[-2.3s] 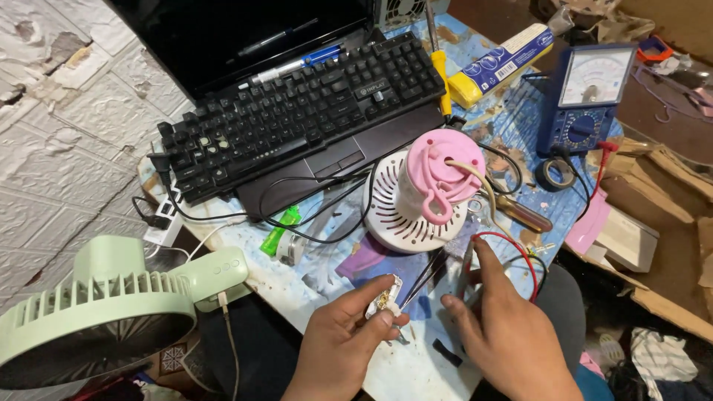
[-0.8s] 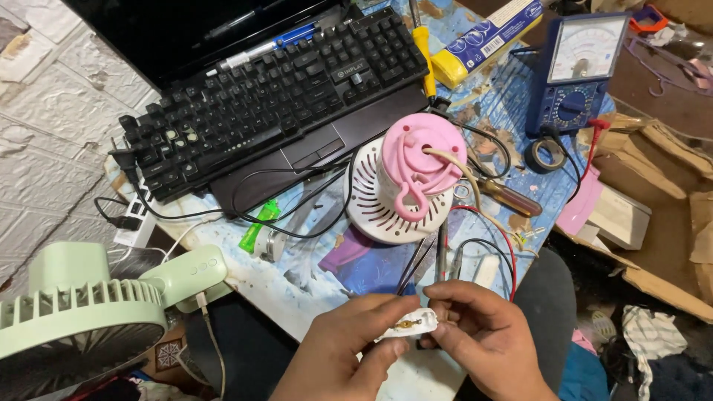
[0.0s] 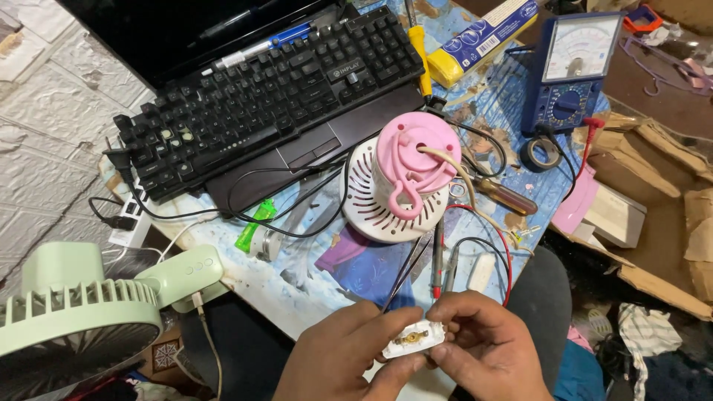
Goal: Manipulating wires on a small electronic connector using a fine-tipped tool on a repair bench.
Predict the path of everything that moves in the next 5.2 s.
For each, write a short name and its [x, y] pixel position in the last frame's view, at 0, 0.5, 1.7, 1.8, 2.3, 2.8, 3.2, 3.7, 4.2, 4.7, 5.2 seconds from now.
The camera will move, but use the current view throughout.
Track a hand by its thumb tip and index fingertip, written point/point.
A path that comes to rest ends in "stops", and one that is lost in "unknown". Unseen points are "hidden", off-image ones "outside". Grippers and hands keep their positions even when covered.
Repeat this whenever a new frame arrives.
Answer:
small white switch housing: [413, 339] [401, 324] [371, 305] [375, 307] [383, 308] [389, 310] [386, 312] [389, 309] [391, 311] [388, 313] [393, 309]
pink-handled tweezers: [408, 268] [408, 268] [509, 330] [492, 342] [464, 340] [465, 343] [467, 344] [476, 346] [477, 343] [472, 345] [479, 337]
small brass contact piece: [412, 338] [398, 324] [370, 305] [375, 306] [383, 307] [390, 309] [389, 311] [392, 308] stops
left hand: [412, 357]/[416, 309] [402, 337]/[400, 300] [373, 320]/[374, 287] [378, 322]/[378, 289] [386, 324]/[388, 289] [391, 327]/[392, 292] [395, 326]/[400, 294] [401, 319]/[412, 285] [405, 321]/[420, 287] [399, 323]/[415, 286] [399, 323]/[400, 277]
right hand: [442, 339]/[436, 306] [425, 314]/[414, 306] [480, 323]/[515, 307] [460, 333]/[459, 321] [445, 334]/[429, 336] [437, 342]/[432, 333] [438, 336]/[437, 333] [441, 336]/[444, 338] [443, 333]/[448, 339] [437, 336]/[442, 336] [443, 331]/[449, 329]

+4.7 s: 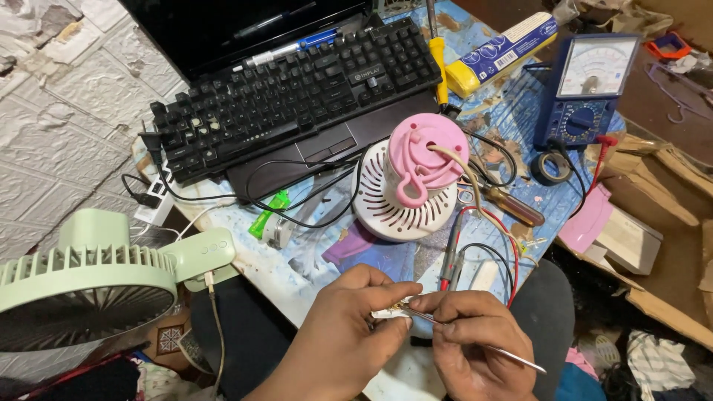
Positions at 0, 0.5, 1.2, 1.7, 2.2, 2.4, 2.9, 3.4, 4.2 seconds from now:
small white switch housing: [393, 310] [398, 307] [402, 313] [403, 316] [402, 316] [403, 318] stops
pink-handled tweezers: [474, 340] [480, 335] [485, 328] [495, 324] [475, 299] [471, 300] stops
left hand: [403, 320]/[422, 286] [404, 321]/[407, 277] [409, 326]/[414, 294] stops
right hand: [440, 332]/[444, 333] [446, 329]/[452, 328] [456, 326]/[466, 325] [470, 320]/[484, 323] [467, 300]/[473, 297] [461, 298]/[469, 295] [458, 296]/[466, 295] [458, 300]/[466, 298] [457, 295]/[461, 292]

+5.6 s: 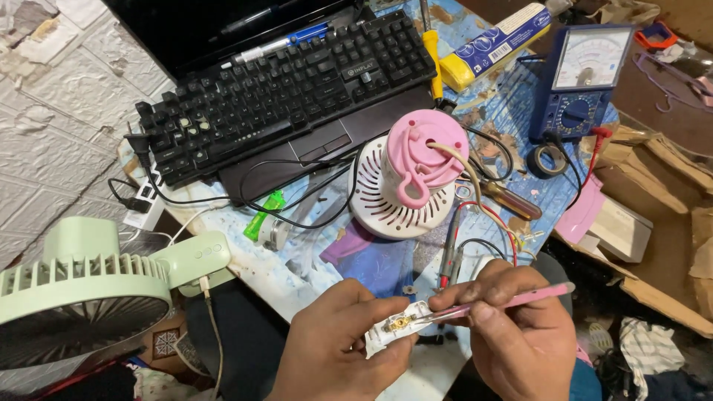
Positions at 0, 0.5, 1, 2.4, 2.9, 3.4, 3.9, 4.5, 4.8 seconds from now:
pink-handled tweezers: [490, 305] [495, 315] [492, 315] [496, 315] [504, 355] [468, 362] [473, 361] [451, 356] [450, 356]
right hand: [479, 303]/[489, 303] [481, 313]/[489, 310] [477, 314]/[486, 309] [481, 316]/[490, 308] [476, 354]/[491, 350] [472, 381]/[454, 372] [475, 371]/[458, 367] [464, 390]/[453, 374] [462, 386]/[455, 361]

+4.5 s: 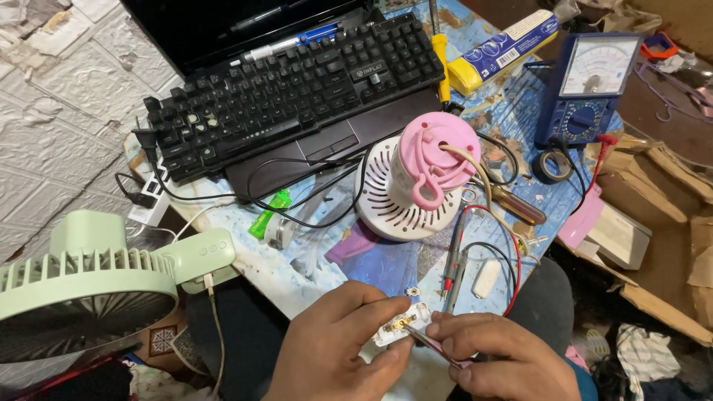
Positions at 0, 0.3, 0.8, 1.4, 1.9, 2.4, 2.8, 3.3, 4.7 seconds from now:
small white switch housing: [402, 324] [403, 323] [399, 318] [395, 315] [403, 318] [413, 326] stops
pink-handled tweezers: [457, 361] [455, 361] [477, 354] [474, 319] [510, 333] [487, 335] stops
small brass contact piece: [401, 324] [402, 323] [427, 322] [417, 291] [407, 277] stops
right hand: [469, 396]/[458, 379] [466, 391]/[460, 367] [504, 384]/[497, 373] [461, 319]/[453, 309] [493, 335]/[501, 327] [481, 337]/[482, 326] [481, 333]/[480, 327] stops

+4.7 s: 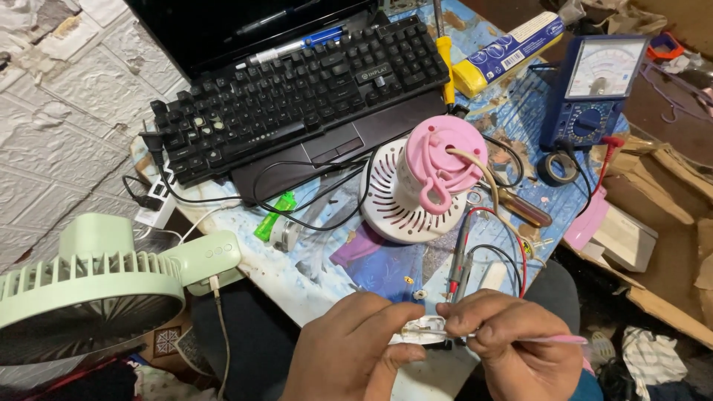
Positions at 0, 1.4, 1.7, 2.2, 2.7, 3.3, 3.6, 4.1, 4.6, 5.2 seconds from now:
small white switch housing: [420, 330] [421, 342] [421, 343] [422, 350] [426, 357] [418, 345] [416, 340] [415, 341] [414, 345] [411, 340]
pink-handled tweezers: [495, 335] [503, 366] [503, 367] [505, 361] [510, 364] [530, 376] [479, 376] [555, 350] [542, 363] [535, 361]
left hand: [419, 344]/[417, 314] [421, 349]/[425, 321] [422, 351]/[425, 322] [426, 358]/[426, 327] [418, 366]/[431, 336] [432, 355]/[420, 323] [430, 343]/[415, 322] [432, 351]/[412, 317] [430, 357]/[415, 318] [423, 357]/[411, 316]
right hand: [488, 332]/[483, 332] [480, 374]/[483, 372] [480, 377]/[484, 373] [474, 365]/[487, 372] [476, 369]/[497, 366] [508, 376]/[531, 377] [495, 400]/[498, 390] [538, 349]/[555, 335] [516, 356]/[531, 356] [503, 351]/[519, 353]

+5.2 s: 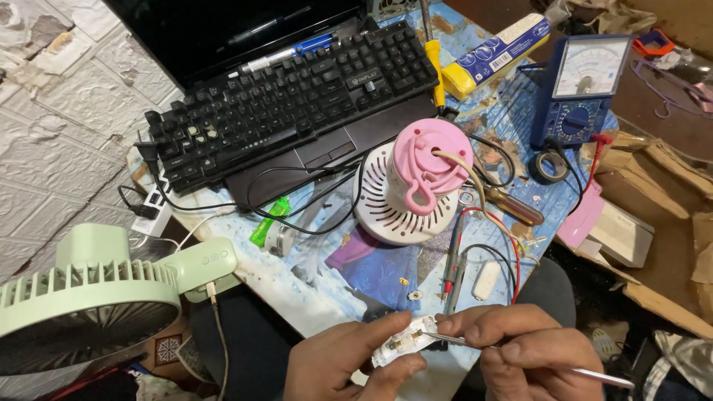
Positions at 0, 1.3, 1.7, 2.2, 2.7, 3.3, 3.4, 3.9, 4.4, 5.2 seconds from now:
small white switch housing: [405, 341] [414, 343] [411, 339] [410, 337] [411, 334] [413, 333] [415, 333] [423, 336] [420, 332] [426, 341]
pink-handled tweezers: [526, 359] [476, 379] [450, 377] [442, 377] [429, 373] [425, 369] [429, 368] [431, 374] [420, 365] [533, 379]
left hand: [417, 358]/[405, 318] [423, 360]/[408, 321] [414, 352]/[410, 316] [408, 351]/[405, 314] [404, 349]/[409, 311] [406, 346]/[413, 313] [405, 353]/[413, 312] [410, 352]/[417, 315] [409, 352]/[416, 308] [435, 360]/[426, 319]
right hand: [495, 350]/[511, 351] outside/[512, 391] outside/[464, 367] outside/[444, 362] outside/[435, 376] outside/[430, 391] outside/[436, 369] outside/[457, 373] [434, 399]/[426, 350] [521, 394]/[528, 354]

